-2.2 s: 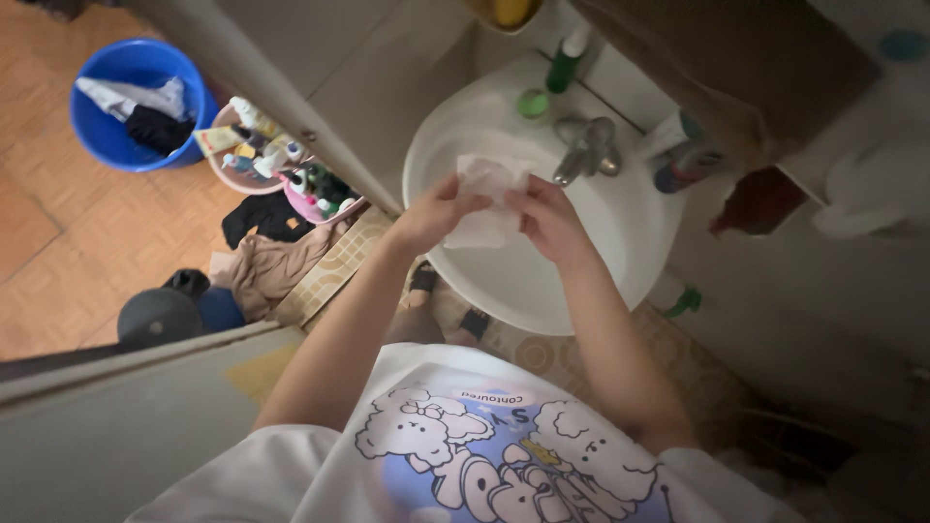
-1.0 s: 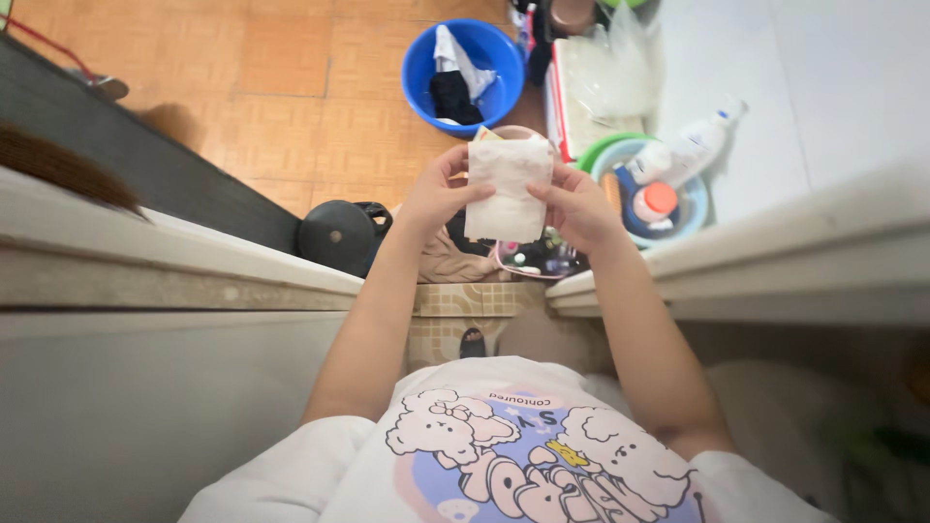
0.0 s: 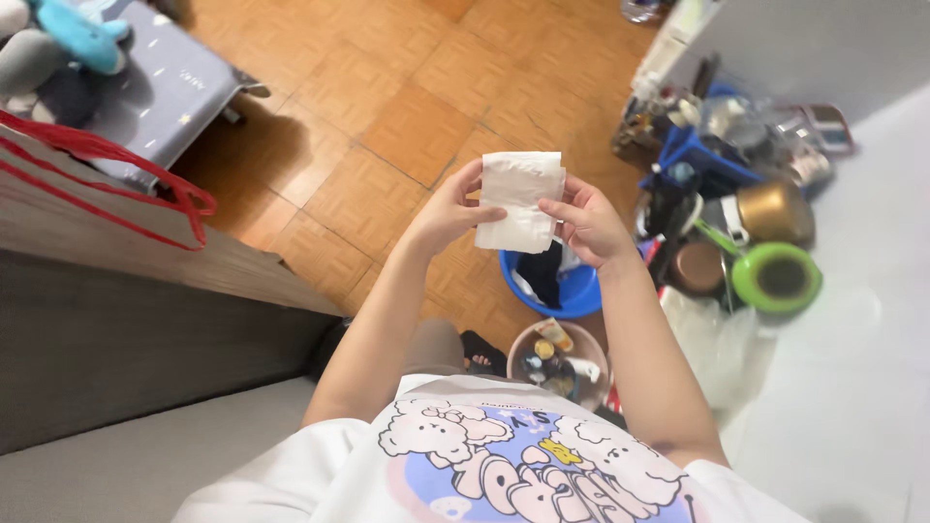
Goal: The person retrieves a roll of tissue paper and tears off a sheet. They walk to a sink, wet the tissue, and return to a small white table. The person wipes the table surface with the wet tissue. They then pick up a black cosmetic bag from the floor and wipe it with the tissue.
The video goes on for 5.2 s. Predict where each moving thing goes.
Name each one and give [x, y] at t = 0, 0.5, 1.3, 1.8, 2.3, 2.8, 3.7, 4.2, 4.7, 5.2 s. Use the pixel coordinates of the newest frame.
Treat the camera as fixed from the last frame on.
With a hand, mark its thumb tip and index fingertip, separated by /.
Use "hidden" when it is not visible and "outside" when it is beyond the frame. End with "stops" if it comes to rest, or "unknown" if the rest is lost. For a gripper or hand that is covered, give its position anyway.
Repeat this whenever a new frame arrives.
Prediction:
white tissue sheet: [519, 200] [409, 26] outside outside outside outside outside outside outside outside
left hand: [502, 211]/[506, 161] [396, 33]/[388, 7] outside outside outside outside outside outside outside outside
right hand: [543, 201]/[534, 176] [425, 18]/[419, 6] outside outside outside outside outside outside outside outside

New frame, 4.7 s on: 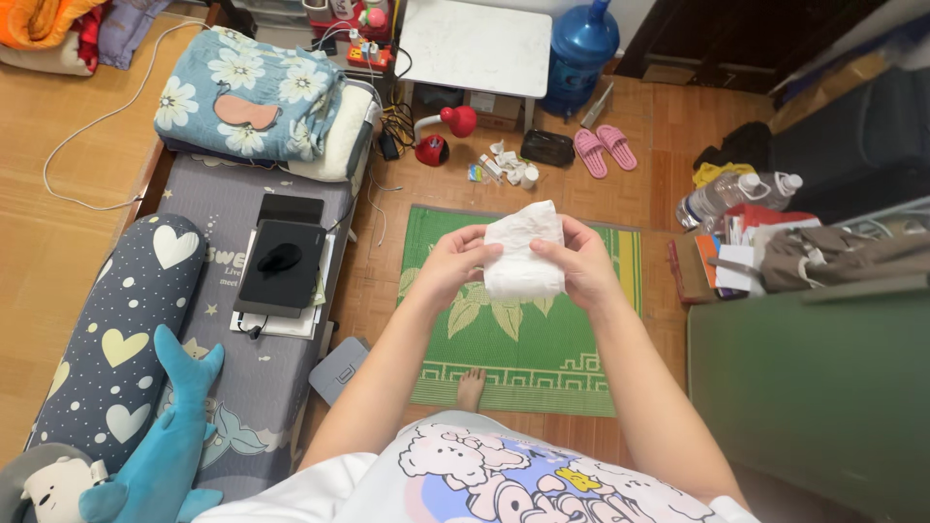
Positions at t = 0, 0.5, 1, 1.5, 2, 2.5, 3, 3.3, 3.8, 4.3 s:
white tissue sheet: [525, 253] [527, 193] [543, 81] [524, 4] outside [486, 19] [461, 36] [460, 39] [453, 46] [408, 58]
left hand: [498, 247]/[501, 229] [502, 187]/[498, 157] [527, 65]/[523, 44] outside outside [425, 66]/[417, 59] [417, 84]/[409, 72] [402, 77]/[402, 70] [381, 86]/[382, 83] [386, 100]/[386, 95]
right hand: [536, 243]/[535, 220] [543, 175]/[533, 163] [559, 56]/[536, 62] outside outside [498, 2]/[488, 9] [440, 56]/[449, 39] [443, 54]/[451, 36] [432, 59]/[442, 43] [397, 75]/[398, 55]

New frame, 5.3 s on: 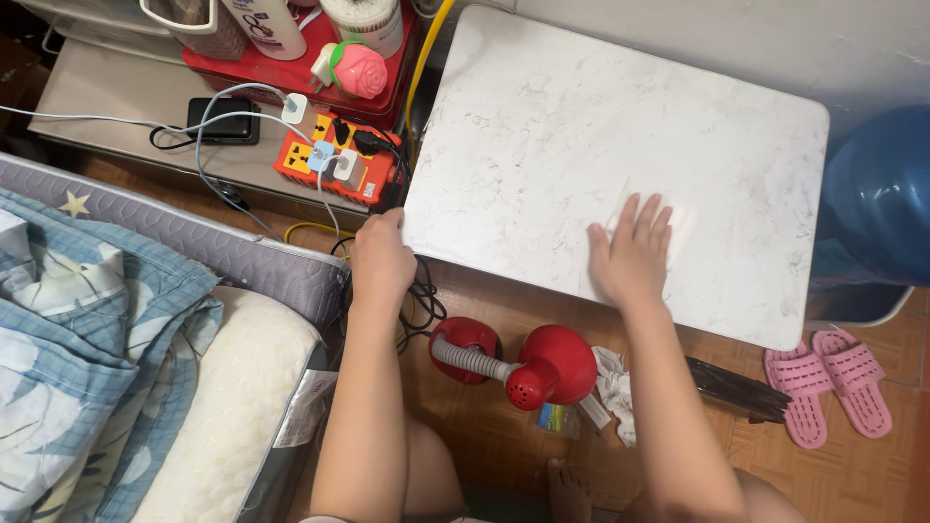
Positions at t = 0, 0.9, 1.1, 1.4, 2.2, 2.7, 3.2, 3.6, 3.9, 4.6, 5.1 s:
white tissue sheet: [650, 227] [430, 213] [430, 225] [537, 223] [586, 232] [448, 227] [415, 219] [439, 176] [552, 110] [422, 150] [441, 98]
left hand: [398, 244]/[400, 213] [389, 242]/[394, 206] [387, 241]/[394, 206] [396, 239]/[396, 206] [397, 236]/[401, 201] [397, 236]/[402, 202] [388, 233]/[391, 199] [412, 234]/[401, 197] [429, 239]/[409, 200] [444, 264]/[406, 195] [443, 262]/[408, 196]
right hand: [592, 225]/[636, 194] [411, 262]/[409, 207] [424, 280]/[425, 223] [493, 263]/[520, 216] [541, 249]/[578, 215] [462, 263]/[448, 220] [436, 253]/[410, 219] [455, 191]/[437, 173] [554, 118]/[548, 108] [439, 172]/[420, 156] [452, 113]/[441, 101]

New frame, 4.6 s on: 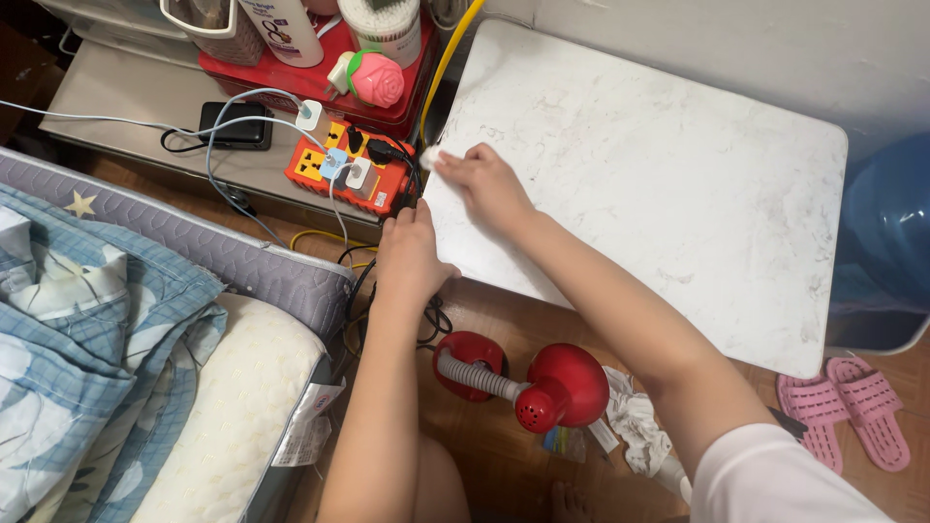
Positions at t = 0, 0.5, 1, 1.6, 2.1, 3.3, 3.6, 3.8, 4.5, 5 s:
white tissue sheet: [434, 158] [455, 107] [490, 30] [549, 47] [499, 199] [604, 58] [592, 98] [553, 195] [583, 214] [628, 69]
left hand: [453, 275]/[417, 204] [452, 274]/[418, 205] [452, 275]/[418, 208] [451, 276]/[417, 209] [449, 275]/[418, 208] [451, 278]/[416, 208] [450, 276]/[416, 206] [450, 274]/[416, 205] [465, 280]/[429, 194] [504, 298]/[454, 190]
right hand: [451, 182]/[432, 164] [466, 122]/[455, 110] [494, 44]/[485, 31] [564, 67]/[553, 48] [511, 208]/[498, 210] [617, 76]/[606, 62] [604, 107]/[592, 101] [572, 200]/[572, 215] [597, 223]/[580, 217] [642, 85]/[632, 72]

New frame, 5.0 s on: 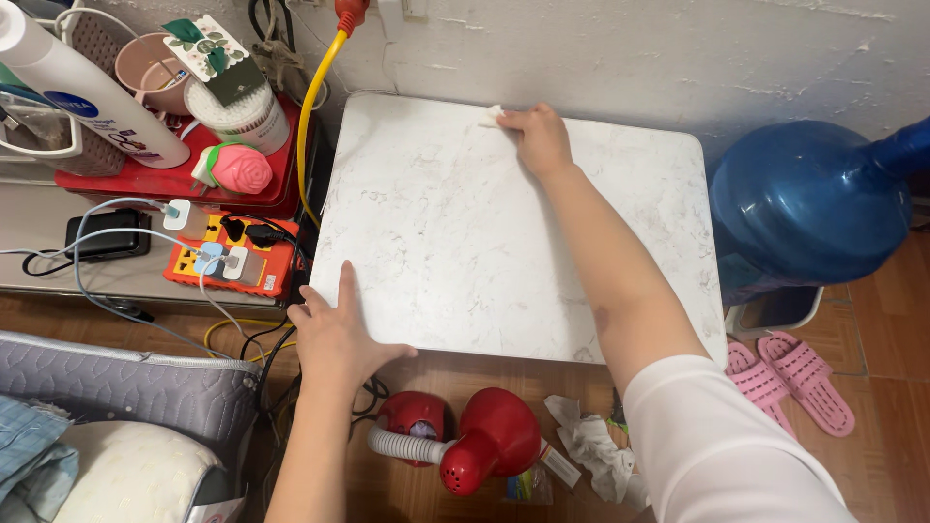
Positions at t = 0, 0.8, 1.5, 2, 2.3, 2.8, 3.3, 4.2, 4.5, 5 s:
white tissue sheet: [496, 116] [492, 258] [530, 248] [550, 129] [555, 124] [549, 278] [587, 307] [584, 120] [597, 172] [598, 336]
left hand: [410, 357]/[338, 260] [413, 354]/[335, 261] [506, 366]/[491, 291] [531, 362]/[519, 287] [531, 359]/[518, 282] [537, 365]/[532, 285] [555, 366]/[547, 282] [559, 364]/[542, 282] [559, 365]/[549, 282] [553, 366]/[559, 290]
right hand: [511, 128]/[500, 118] [512, 266]/[496, 266] [545, 251]/[530, 250] [563, 140]/[553, 129] [570, 135]/[560, 124] [574, 289]/[551, 278] [605, 312]/[583, 308] [607, 130]/[591, 123] [608, 184]/[599, 181] [631, 350]/[606, 334]

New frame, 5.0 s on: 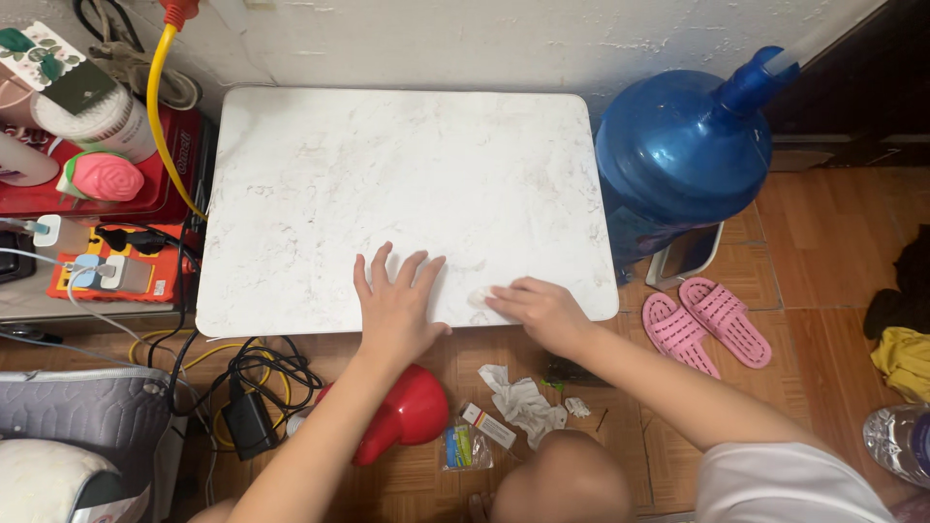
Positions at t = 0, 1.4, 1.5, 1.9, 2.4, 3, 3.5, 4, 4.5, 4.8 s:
white tissue sheet: [484, 299] [522, 99] [521, 109] [503, 232] [545, 303] [522, 143] [543, 107] [545, 137] [569, 249] [587, 303]
left hand: [444, 334]/[438, 260] [432, 313]/[444, 267] [432, 303]/[445, 265] [436, 294]/[448, 264] stops
right hand: [516, 308]/[490, 296] [542, 107]/[528, 100] [543, 114]/[527, 107] [520, 237]/[507, 234] [574, 311]/[548, 302] [533, 135]/[526, 139] [553, 96]/[550, 97] [560, 135]/[556, 133] [575, 254]/[579, 248] [603, 310]/[594, 301]

